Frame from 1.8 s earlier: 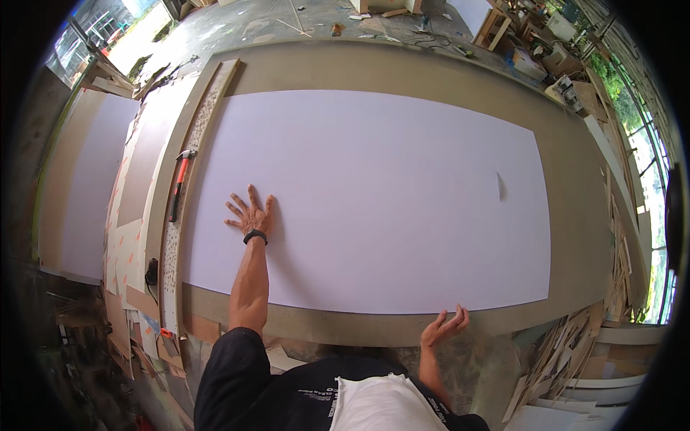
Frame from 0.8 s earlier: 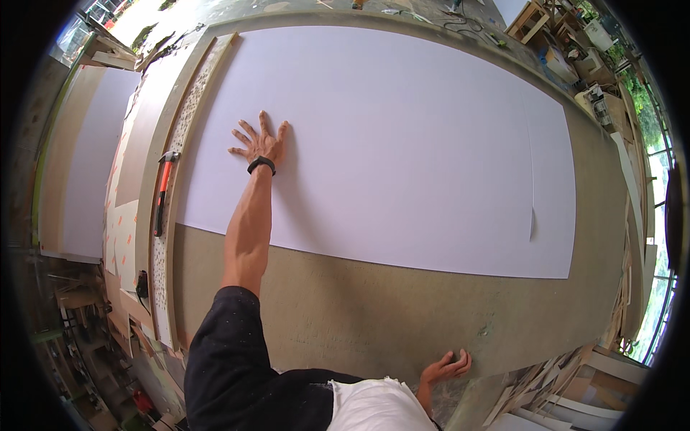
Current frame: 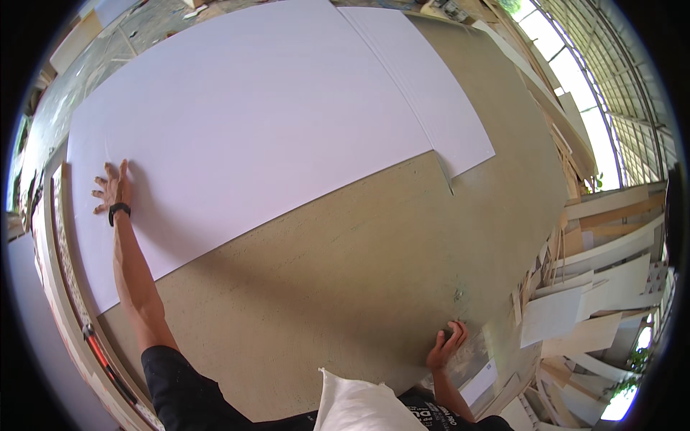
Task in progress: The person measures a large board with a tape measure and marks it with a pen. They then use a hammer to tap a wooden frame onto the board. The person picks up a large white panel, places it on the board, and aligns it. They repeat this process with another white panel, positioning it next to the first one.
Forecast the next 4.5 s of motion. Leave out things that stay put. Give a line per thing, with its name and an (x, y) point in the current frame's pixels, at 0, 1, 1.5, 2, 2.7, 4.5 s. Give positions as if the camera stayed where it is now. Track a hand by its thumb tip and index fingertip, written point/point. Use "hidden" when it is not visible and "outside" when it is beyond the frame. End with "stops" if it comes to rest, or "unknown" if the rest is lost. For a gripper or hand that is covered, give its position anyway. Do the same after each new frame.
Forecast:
large white laminate sheet: (243, 129) (223, 101) (186, 94) stops
small white laminate offcut: (431, 86) (431, 86) (431, 86) (431, 86) (431, 86) (495, 165)
left hand: (125, 159)/(104, 160) (163, 252)/(145, 242) (358, 350)/(344, 351) (461, 297)/(442, 301) (458, 353)/(449, 359) (508, 264)/(501, 286)
right hand: (442, 326)/(450, 319) (442, 331)/(448, 321) (521, 253)/(521, 254) (538, 228)/(532, 230) (547, 196)/(541, 200) (525, 232)/(522, 216)

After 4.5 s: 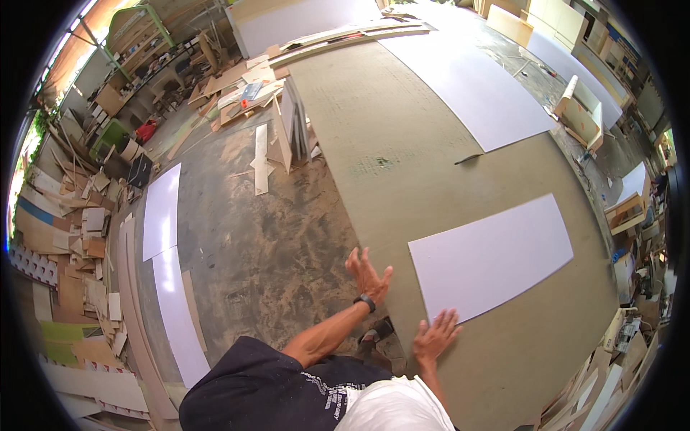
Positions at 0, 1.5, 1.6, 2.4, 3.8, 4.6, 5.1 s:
small white laminate offcut: (496, 256) (122, 303) (120, 301) (163, 271) stops
left hand: (390, 267)/(366, 251) (139, 301)/(140, 303) (137, 303)/(138, 304) (157, 357)/(162, 361) (160, 217)/(161, 220) (204, 146)/(207, 145) (222, 148)/(225, 148)
right hand: (424, 321)/(446, 310) (238, 263)/(241, 259) (225, 258)/(230, 257) (202, 253)/(207, 256) (94, 119)/(94, 117) (108, 96)/(107, 96) (108, 100)/(108, 96)

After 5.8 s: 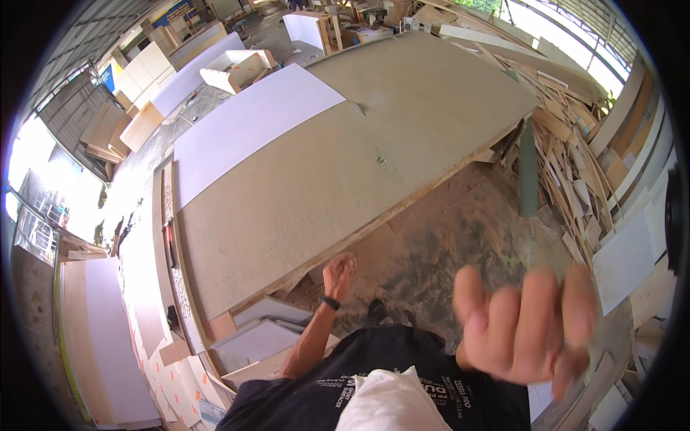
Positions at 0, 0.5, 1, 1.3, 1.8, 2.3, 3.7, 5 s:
large white laminate sheet: (250, 124) (250, 124) (250, 124) (264, 121) (261, 125) (299, 109) (504, 96) (513, 85)
left hand: (350, 262)/(351, 260) (329, 181)/(319, 182) (327, 183)/(312, 185) (329, 180)/(313, 182) (330, 180)/(315, 184) (323, 184)/(310, 187) (493, 157)/(488, 155) (456, 274)/(451, 278)
right hand: (584, 388)/(568, 351) (460, 87)/(446, 88) (355, 59)/(355, 63) (340, 89)/(346, 89) (329, 82)/(330, 86) (376, 93)/(371, 96) (546, 171)/(541, 169) (557, 161)/(565, 158)

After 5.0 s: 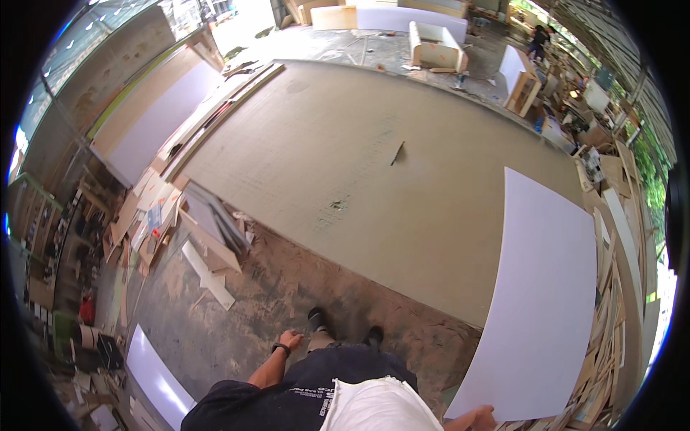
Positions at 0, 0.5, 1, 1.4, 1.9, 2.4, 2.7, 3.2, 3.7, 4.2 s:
large white laminate sheet: (544, 302) (499, 276) stops
orange-handled claw hammer: (218, 112) (218, 112) (218, 112) (218, 112) (218, 112) (218, 112) (218, 112) (218, 113) (225, 114) (190, 180)
left hand: (303, 336)/(301, 334) (276, 349)/(277, 349) (239, 369)/(243, 369) (223, 344)/(226, 343) (185, 295)/(189, 297) (169, 202)/(173, 207) (177, 173)/(178, 182) stops
right hand: (493, 409)/(501, 417) (426, 289)/(436, 277) (278, 277)/(279, 269) (244, 245)/(245, 240) (216, 183)/(219, 180) (222, 174)/(228, 171) (222, 172)/(228, 170) (215, 117)/(223, 113) (228, 116)/(230, 115) (190, 184)/(192, 186)

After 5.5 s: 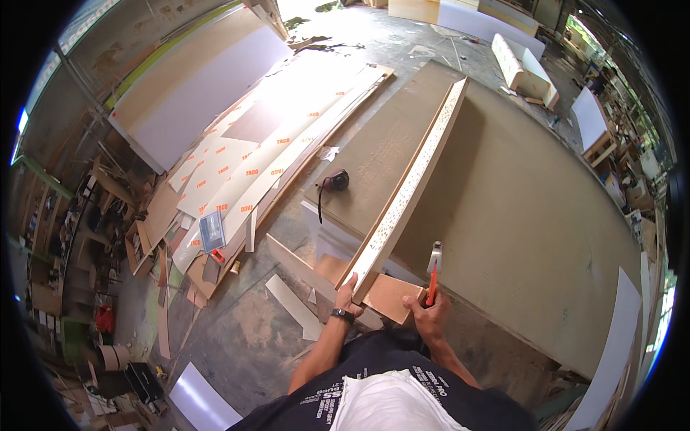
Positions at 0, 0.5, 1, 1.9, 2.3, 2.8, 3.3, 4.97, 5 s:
orange-handled claw hammer: (432, 286) (433, 344) (440, 349) (528, 312) (536, 345) (551, 340) (533, 276) (529, 260) (529, 260)
long wooden T-shaped guide fence: (415, 183) (478, 261) (501, 271) (473, 317) (482, 314) (521, 298) (500, 286) stops
left hand: (354, 273)/(366, 273) (375, 323)/(387, 326) (354, 313)/(361, 312) (303, 364)/(288, 319) (341, 299)/(337, 254) (409, 235)/(412, 215) (317, 322)/(309, 316) (269, 367)/(265, 374) (270, 365)/(266, 373)
right hand: (408, 297)/(420, 297) (399, 352)/(420, 350) (424, 354)/(428, 350) (520, 295)/(523, 310) (537, 328)/(534, 335) (544, 331)/(543, 334) (529, 269)/(527, 271) (511, 290)/(513, 296) (514, 293)/(516, 299)

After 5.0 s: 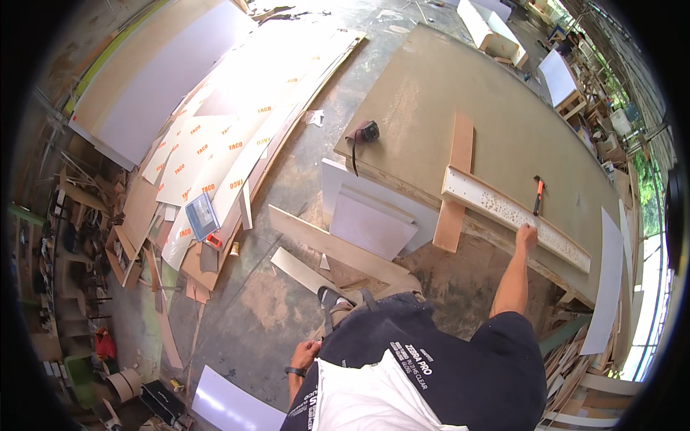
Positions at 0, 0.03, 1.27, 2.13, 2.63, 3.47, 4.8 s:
orange-handled claw hammer: (539, 194) (539, 194) (418, 119) (360, 104) (368, 84) (399, 35) (384, 49)
left hand: (319, 342)/(316, 351) (321, 340)/(317, 349) (267, 312)/(268, 315) (215, 314)/(216, 316) (205, 212)/(206, 215) (250, 123)/(249, 127) (387, 64)/(405, 63)
right hand: (527, 224)/(528, 230) (529, 226)/(531, 232) (413, 137)/(413, 145) (363, 117)/(369, 123) (368, 104)/(372, 113) (392, 61)/(396, 66) (364, 75)/(368, 83)

